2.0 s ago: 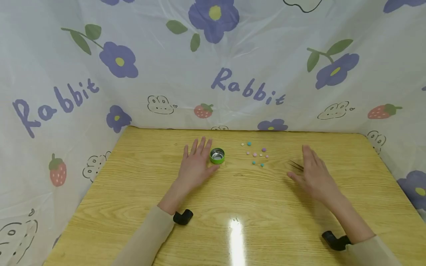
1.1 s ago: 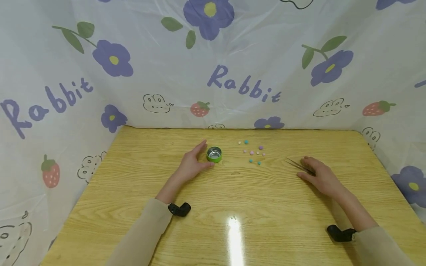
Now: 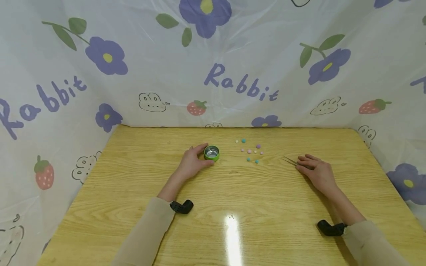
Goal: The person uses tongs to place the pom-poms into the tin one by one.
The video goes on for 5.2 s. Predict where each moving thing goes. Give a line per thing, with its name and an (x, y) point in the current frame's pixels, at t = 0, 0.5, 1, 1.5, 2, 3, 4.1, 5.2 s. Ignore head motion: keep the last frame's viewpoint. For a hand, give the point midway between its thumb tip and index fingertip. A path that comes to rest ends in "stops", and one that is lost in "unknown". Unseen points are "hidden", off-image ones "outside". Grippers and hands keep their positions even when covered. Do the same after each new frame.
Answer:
metal tweezers: (297, 163) (296, 162) (294, 153) (285, 149) (278, 150) (274, 150) stops
right hand: (290, 164) (289, 161) (287, 155) (279, 150) (272, 151) (268, 151) stops

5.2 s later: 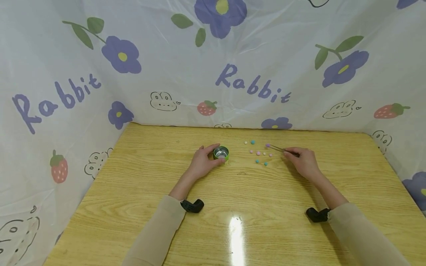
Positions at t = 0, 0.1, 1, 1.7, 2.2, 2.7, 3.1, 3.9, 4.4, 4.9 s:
metal tweezers: (284, 151) (283, 150) (270, 145) (251, 150) (242, 151) (239, 153) (238, 152) (256, 147) (274, 147) (286, 155)
purple pom-pom: (268, 146) (267, 145) (253, 141) (235, 147) (225, 150) (222, 152) (222, 154) hidden hidden hidden
right hand: (277, 151) (276, 150) (263, 146) (245, 152) (235, 153) (232, 154) (231, 154) (249, 148) (266, 148) (278, 156)

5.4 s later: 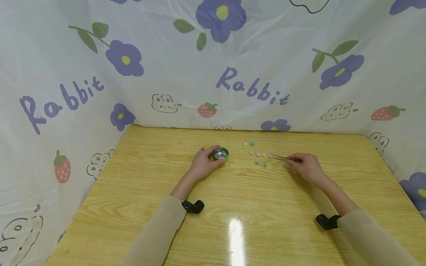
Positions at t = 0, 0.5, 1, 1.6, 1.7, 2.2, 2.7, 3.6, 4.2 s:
metal tweezers: (286, 158) (285, 159) (285, 160) (285, 159) (285, 159) (281, 154) (265, 151) (240, 154) (238, 155)
small pale pink pom-pom: (270, 156) (270, 156) (270, 156) (270, 156) (270, 155) (265, 149) (250, 145) (225, 150) (222, 153)
right hand: (279, 159) (279, 160) (278, 160) (278, 160) (278, 159) (272, 156) (258, 153) (233, 156) (231, 157)

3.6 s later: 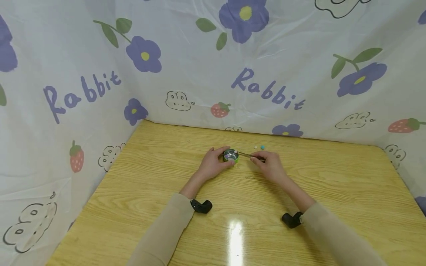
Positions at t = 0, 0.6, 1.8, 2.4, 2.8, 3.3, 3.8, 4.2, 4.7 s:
metal tweezers: (251, 156) (249, 157) (260, 154) (275, 156) (282, 159) (289, 163) stops
right hand: (243, 158) (242, 159) (253, 155) (268, 157) (275, 160) (281, 163) stops

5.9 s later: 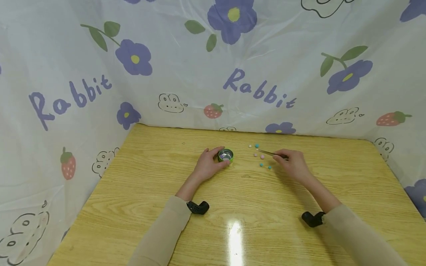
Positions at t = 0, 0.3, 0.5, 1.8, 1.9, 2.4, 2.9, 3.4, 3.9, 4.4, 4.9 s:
metal tweezers: (274, 154) (268, 152) (264, 151) (246, 154) (246, 154) (248, 154) (254, 155) (262, 156) (269, 156) (275, 159) (277, 160)
small pale yellow pom-pom: (258, 150) (253, 149) (249, 148) hidden hidden hidden hidden hidden hidden hidden hidden
right hand: (266, 156) (261, 154) (257, 153) (238, 156) (239, 156) (241, 156) (246, 156) (254, 157) (262, 158) (268, 160) (271, 161)

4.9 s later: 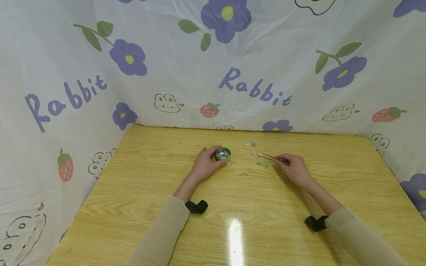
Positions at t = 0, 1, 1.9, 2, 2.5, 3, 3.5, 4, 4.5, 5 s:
metal tweezers: (274, 158) (275, 158) (268, 151) (266, 151) (256, 151) (247, 153) (242, 155) (241, 155) (243, 155) (250, 153)
large pink pom-pom: (260, 154) (259, 154) (253, 146) (251, 146) (241, 146) (231, 148) (226, 153) hidden hidden hidden
right hand: (268, 160) (267, 159) (261, 153) (259, 152) (249, 152) (240, 155) (235, 157) (234, 157) (237, 157) (242, 154)

